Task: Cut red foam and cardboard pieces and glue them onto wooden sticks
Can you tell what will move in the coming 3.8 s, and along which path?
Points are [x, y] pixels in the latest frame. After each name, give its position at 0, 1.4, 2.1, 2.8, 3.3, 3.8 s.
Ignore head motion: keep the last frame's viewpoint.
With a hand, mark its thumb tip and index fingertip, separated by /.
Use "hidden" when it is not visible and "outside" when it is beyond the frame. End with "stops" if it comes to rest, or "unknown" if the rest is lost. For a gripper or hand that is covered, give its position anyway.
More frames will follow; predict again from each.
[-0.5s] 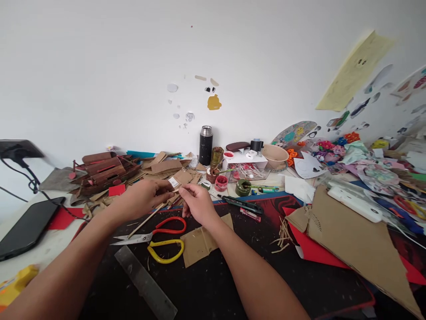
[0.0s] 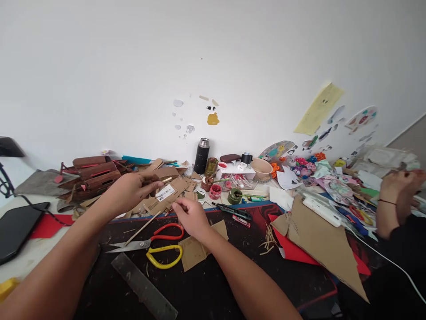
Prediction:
short wooden stick: [166, 180] [181, 192] [182, 195] [183, 194] [185, 196] [189, 200]
left hand: [166, 182]/[159, 188] [182, 193]/[175, 198] [181, 195]/[174, 206] [183, 194]/[175, 205] [184, 196]/[179, 206] [186, 200]/[185, 210]
right hand: [173, 205]/[170, 210] [198, 246]/[197, 261] [201, 209]/[199, 223] [190, 194]/[189, 208] [190, 198]/[188, 212] [195, 198]/[192, 213]

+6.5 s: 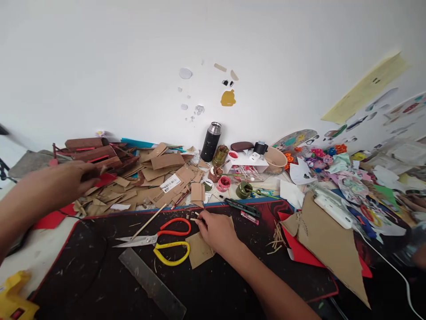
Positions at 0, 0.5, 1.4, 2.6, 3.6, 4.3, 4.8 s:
small red corrugated piece with white back: [105, 180] [165, 190] [186, 191] [187, 183] [137, 148] [185, 186] [191, 198]
left hand: [102, 173]/[100, 169] [166, 189]/[158, 192] [186, 188]/[180, 193] [186, 181]/[176, 186] [127, 152]/[117, 152] [183, 183]/[174, 188] [183, 187]/[182, 190]
right hand: [199, 221]/[199, 221] [194, 212]/[192, 215] [189, 191]/[188, 200] [183, 199]/[183, 200] [204, 184]/[204, 199] [177, 207]/[177, 210] [186, 195]/[187, 207]

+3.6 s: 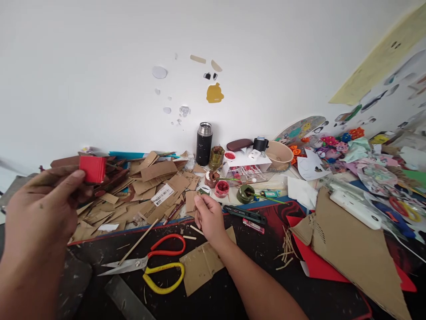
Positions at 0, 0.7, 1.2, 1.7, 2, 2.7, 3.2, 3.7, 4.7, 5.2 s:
small red corrugated piece with white back: [93, 169] [165, 203] [176, 216] [173, 218] [173, 214] [182, 206] [178, 213] [177, 206] [174, 201] [170, 201]
left hand: [96, 172]/[87, 172] [166, 198]/[160, 203] [168, 202]/[171, 203] [167, 210]/[162, 217] [163, 210]/[157, 216] [148, 193]/[147, 190] [178, 208]/[171, 216] [177, 205]/[170, 212] [172, 203]/[168, 205] [171, 202]/[167, 202]
right hand: [193, 195]/[196, 211] [166, 224]/[167, 226] [173, 211]/[178, 222] [171, 212]/[176, 225] [175, 209]/[181, 227] [184, 200]/[190, 216] [178, 206]/[183, 220] [173, 210]/[179, 220] [171, 213]/[175, 220] [176, 208]/[180, 222]

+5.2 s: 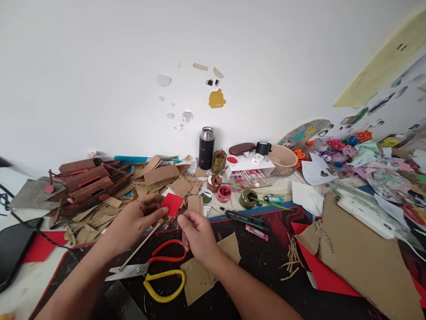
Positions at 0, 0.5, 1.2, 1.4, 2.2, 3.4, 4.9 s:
small red corrugated piece with white back: [172, 205] [178, 215] [181, 212] [187, 206] [180, 214] [184, 212] [181, 215]
left hand: [172, 207]/[169, 207] [179, 210]/[177, 211] [176, 213]/[175, 216] [166, 202]/[168, 201] [179, 217]/[174, 224] [172, 205]/[175, 205] [173, 213]/[170, 215]
right hand: [177, 213]/[181, 227] [178, 212]/[182, 222] [182, 209]/[188, 220] [187, 205]/[190, 215] [180, 210]/[187, 221] [186, 205]/[193, 216] [177, 218]/[179, 222]

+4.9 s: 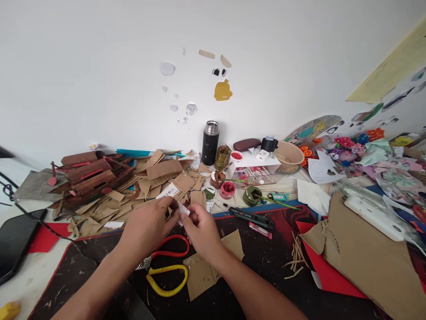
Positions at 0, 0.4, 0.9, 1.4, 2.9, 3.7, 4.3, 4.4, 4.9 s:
small red corrugated piece with white back: [184, 211] [187, 211] [184, 215] [185, 213] [184, 215] [180, 213] [182, 212] [180, 213] [174, 217]
left hand: [175, 208]/[173, 210] [178, 211]/[175, 213] [179, 212]/[178, 217] [174, 213]/[174, 216] [179, 209]/[177, 214] [176, 209]/[175, 210] [175, 207]/[176, 207] [173, 204]/[172, 204] [141, 186]/[139, 186]

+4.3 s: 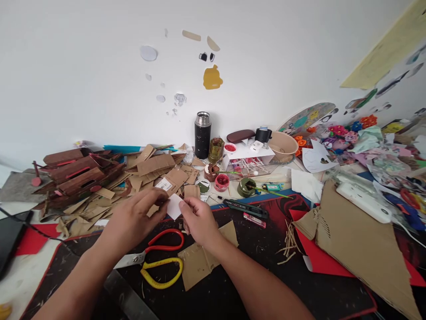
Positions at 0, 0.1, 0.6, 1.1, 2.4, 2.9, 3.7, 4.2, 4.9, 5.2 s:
small red corrugated piece with white back: [174, 207] [172, 208] [166, 213] [164, 215] [169, 200] [173, 206] [174, 204] [161, 188] [175, 201] [177, 204]
left hand: [166, 203]/[168, 202] [164, 200]/[164, 200] [130, 183]/[128, 183] [112, 183]/[114, 181] [165, 200]/[166, 196] [162, 191]/[161, 193] [169, 194]/[165, 206] [170, 193]/[165, 200] [175, 199]/[169, 203] [174, 199]/[172, 205]
right hand: [176, 202]/[181, 213] [176, 203]/[179, 214] [174, 208]/[177, 220] [170, 211]/[171, 221] [183, 193]/[184, 210] [177, 199]/[181, 210] [174, 200]/[177, 213] stops

